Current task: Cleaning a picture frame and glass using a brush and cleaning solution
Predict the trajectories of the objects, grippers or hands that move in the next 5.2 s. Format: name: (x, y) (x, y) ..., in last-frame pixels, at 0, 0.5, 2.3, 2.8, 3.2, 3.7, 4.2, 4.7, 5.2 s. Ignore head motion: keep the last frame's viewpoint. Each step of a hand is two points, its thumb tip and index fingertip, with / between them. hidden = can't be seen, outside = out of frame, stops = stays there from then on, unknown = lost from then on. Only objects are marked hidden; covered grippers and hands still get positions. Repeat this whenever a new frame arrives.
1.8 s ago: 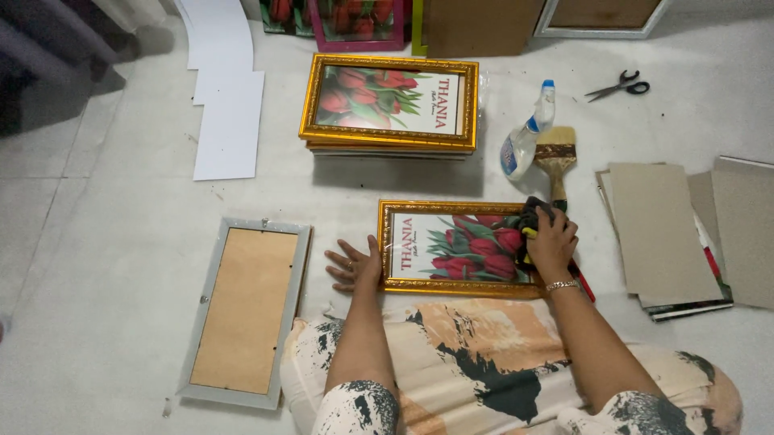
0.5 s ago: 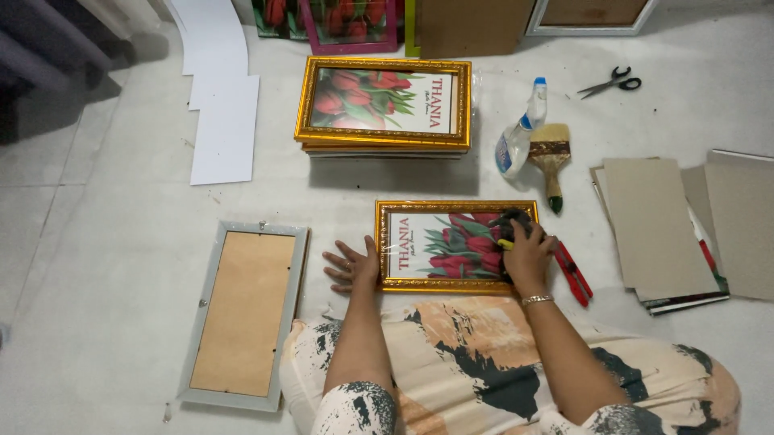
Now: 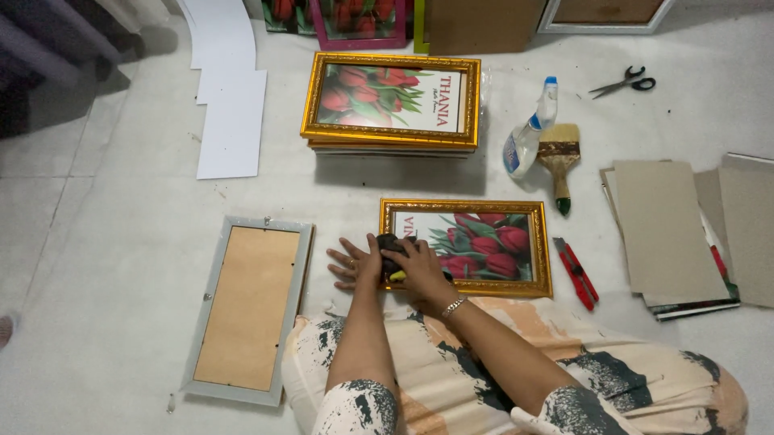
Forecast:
dark cleaning cloth: (394, 254) (529, 249) (488, 264) (488, 264) (488, 264) (488, 264) (484, 230) (431, 241) (479, 236)
left hand: (368, 232)/(340, 242) (367, 232)/(339, 242) (371, 233)/(353, 231) (371, 207)/(353, 203) (373, 219)/(357, 214) (383, 229)/(367, 216) (374, 234)/(357, 224) stops
right hand: (397, 277)/(386, 253) (529, 266)/(521, 239) outside unknown

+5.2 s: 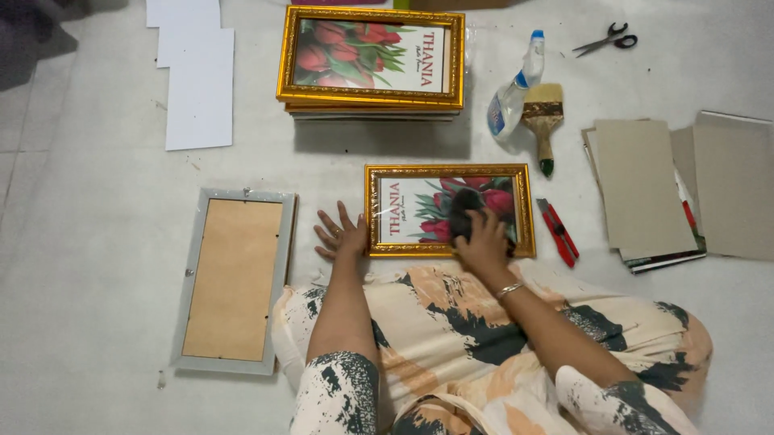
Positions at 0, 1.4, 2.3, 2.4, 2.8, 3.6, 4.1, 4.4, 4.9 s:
dark cleaning cloth: (467, 213) (389, 197) (381, 208) (397, 215) (508, 202) (417, 225) (470, 228) (385, 231) (499, 222)
right hand: (457, 240)/(465, 213) (397, 225)/(382, 206) (390, 237)/(373, 216) (407, 240)/(389, 223) (502, 229)/(496, 206) (426, 249)/(413, 236) (472, 245)/(463, 235) (390, 255)/(377, 242) (500, 237)/(487, 227)

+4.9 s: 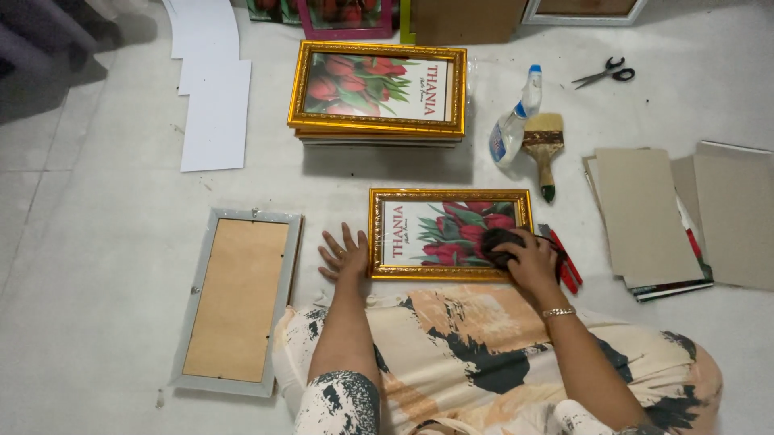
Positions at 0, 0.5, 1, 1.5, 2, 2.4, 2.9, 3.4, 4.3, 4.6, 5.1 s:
dark cleaning cloth: (502, 245) (388, 248) (491, 231) (403, 229) (480, 217) (444, 220) (390, 206) (523, 210) (477, 225) (496, 224) (387, 247)
right hand: (505, 262)/(492, 251) (398, 271)/(382, 249) (492, 254)/(482, 237) (401, 253)/(395, 230) (481, 237)/(473, 215) (437, 241)/(435, 218) (396, 221)/(385, 199) (514, 228)/(520, 206) (479, 248)/(470, 225) (481, 242)/(488, 218) (401, 268)/(385, 248)

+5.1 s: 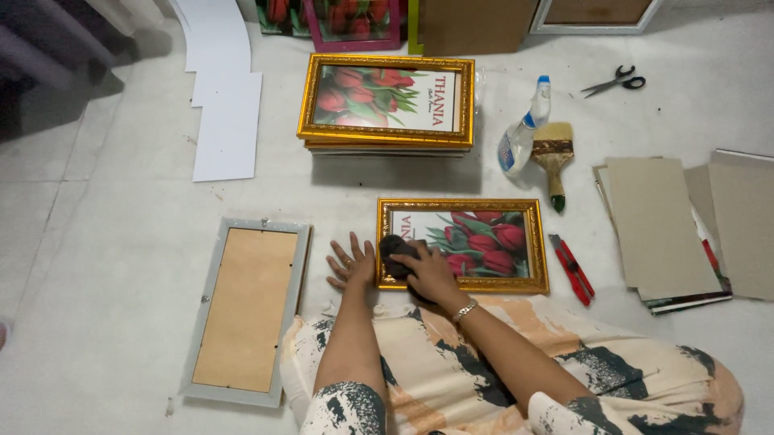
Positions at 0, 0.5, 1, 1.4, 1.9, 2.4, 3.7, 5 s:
dark cleaning cloth: (398, 255) (523, 241) (388, 254) (472, 254) (459, 248) (410, 261) (456, 257) (515, 231)
right hand: (412, 276)/(396, 256) (518, 262)/(515, 239) (397, 278)/(384, 257) (485, 273)/(469, 256) (457, 272)/(449, 249) (424, 283)/(406, 269) (467, 276)/(449, 259) (510, 252)/(506, 227)

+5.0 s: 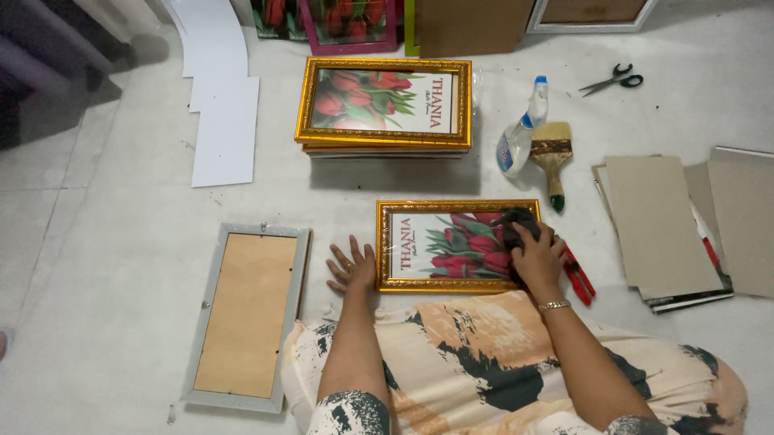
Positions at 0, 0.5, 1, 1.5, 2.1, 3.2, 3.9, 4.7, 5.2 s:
dark cleaning cloth: (520, 230) (413, 234) (480, 229) (470, 219) (464, 233) (438, 232) (453, 213) (520, 221) (408, 245)
right hand: (515, 250)/(511, 226) (411, 255)/(407, 229) (481, 250)/(473, 223) (457, 237)/(464, 211) (465, 254)/(455, 230) (443, 252)/(430, 230) (439, 235)/(445, 206) (509, 243)/(509, 217) (401, 262)/(401, 232)

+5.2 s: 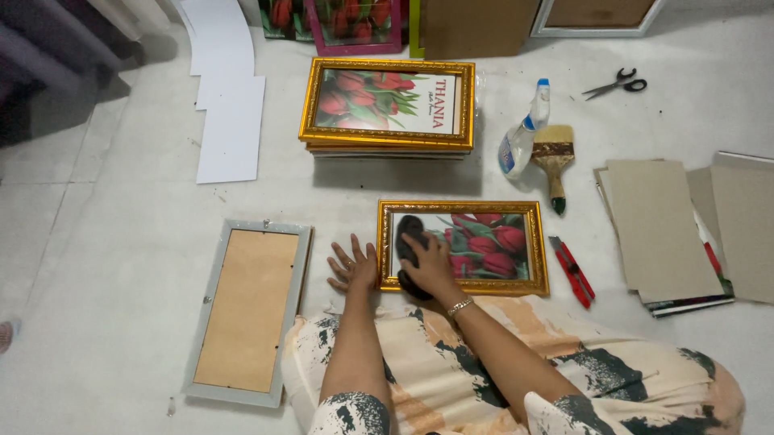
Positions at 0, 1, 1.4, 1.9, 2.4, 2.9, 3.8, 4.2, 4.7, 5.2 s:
dark cleaning cloth: (411, 245) (441, 255) (394, 250) (399, 253) (501, 264) (401, 246) (399, 237) (511, 241) (417, 223) (520, 235)
left hand: (367, 242)/(350, 237) (455, 278)/(450, 244) (416, 258)/(394, 236) (420, 265)/(400, 240) (520, 292)/(515, 255) (420, 261)/(409, 234) (415, 248)/(407, 227) (526, 264)/(520, 233) (430, 238)/(425, 213) (533, 255)/(527, 227)
right hand: (404, 262)/(404, 232) (537, 281)/(551, 257) (529, 271)/(542, 260) (530, 283)/(539, 269) (533, 263)/(546, 257) (544, 261)/(550, 245) (555, 262)/(551, 248) stops

